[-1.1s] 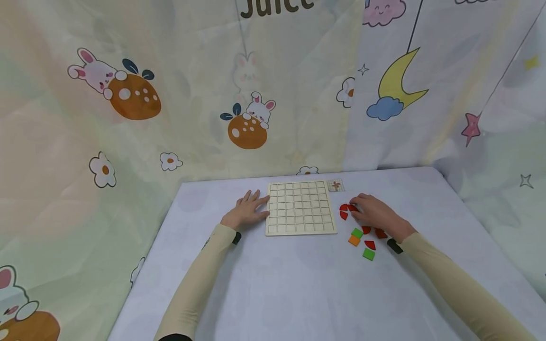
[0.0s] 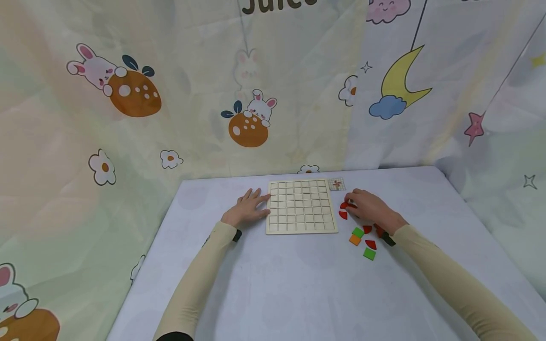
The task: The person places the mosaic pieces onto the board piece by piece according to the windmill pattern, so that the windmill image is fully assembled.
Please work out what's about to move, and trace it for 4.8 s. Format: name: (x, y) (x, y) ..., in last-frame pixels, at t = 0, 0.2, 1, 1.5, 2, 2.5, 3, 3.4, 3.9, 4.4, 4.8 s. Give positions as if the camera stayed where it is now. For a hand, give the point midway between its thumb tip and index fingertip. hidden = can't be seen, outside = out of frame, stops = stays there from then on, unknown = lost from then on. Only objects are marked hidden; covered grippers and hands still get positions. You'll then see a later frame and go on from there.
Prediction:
red quarter-circle mosaic piece: (344, 206) (342, 203) (326, 194) (313, 194) (300, 192) stops
right hand: (349, 207) (347, 206) (330, 198) (317, 196) (304, 194) (301, 192) (301, 192) (300, 192) (299, 192) (300, 191) (304, 190)

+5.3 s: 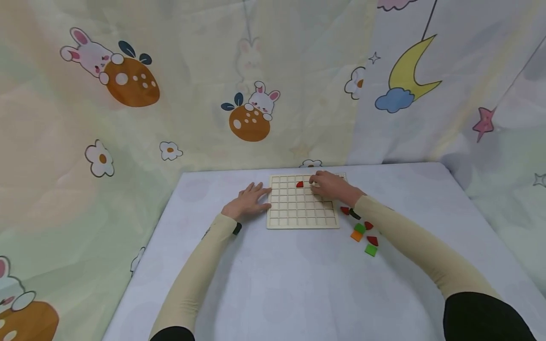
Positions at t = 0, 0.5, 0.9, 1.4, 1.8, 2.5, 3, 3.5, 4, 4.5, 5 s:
red quarter-circle mosaic piece: (345, 210) (345, 210) (345, 210) (345, 210) (346, 210) (345, 208) (338, 204) (329, 201) (313, 196) (302, 193) (301, 190)
right hand: (313, 188) (325, 197) (338, 206) (350, 213) (350, 214) (349, 212) (342, 208) (332, 206) (317, 199) (306, 196) (304, 194)

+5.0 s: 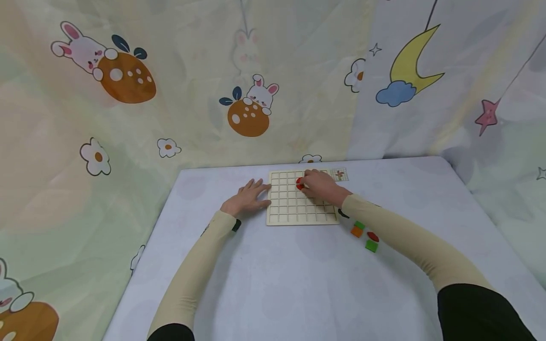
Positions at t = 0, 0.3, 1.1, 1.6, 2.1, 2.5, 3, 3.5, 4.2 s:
right hand: (304, 190) (303, 189) (303, 189) (303, 189) (309, 192) (324, 195) (350, 192) (361, 199) (351, 198)

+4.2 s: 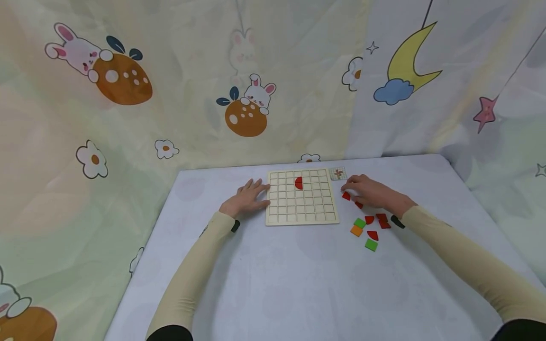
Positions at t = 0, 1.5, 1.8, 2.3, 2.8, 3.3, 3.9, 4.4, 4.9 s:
red quarter-circle mosaic piece: (346, 196) (335, 194) (339, 195) (339, 195) (331, 195) (315, 194) (302, 194) stops
right hand: (350, 197) (337, 197) (339, 199) (340, 198) (332, 198) (316, 198) (303, 196) stops

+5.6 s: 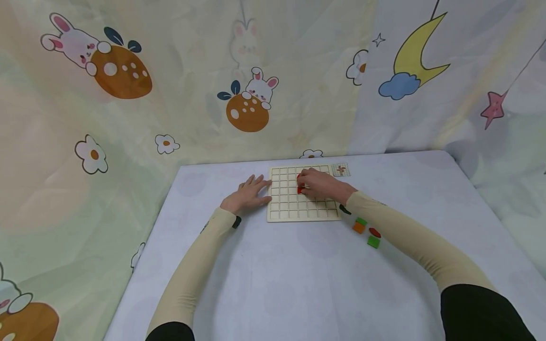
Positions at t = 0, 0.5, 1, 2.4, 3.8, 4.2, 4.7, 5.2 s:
red quarter-circle mosaic piece: (361, 202) (361, 202) (361, 202) (361, 202) (358, 194) (353, 192) (342, 189) (329, 189)
right hand: (303, 192) (310, 184) (341, 188) (363, 201) (362, 198) (357, 197) (346, 194) (333, 194)

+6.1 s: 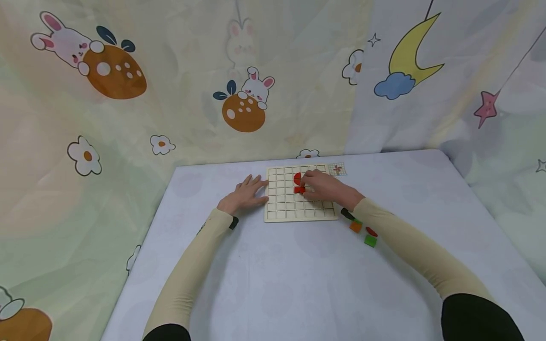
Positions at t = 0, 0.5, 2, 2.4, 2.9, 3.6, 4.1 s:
red quarter-circle mosaic piece: (302, 189) (290, 190) stops
right hand: (305, 192) (293, 192) (292, 191) (294, 188) (308, 190) (353, 200) (376, 218)

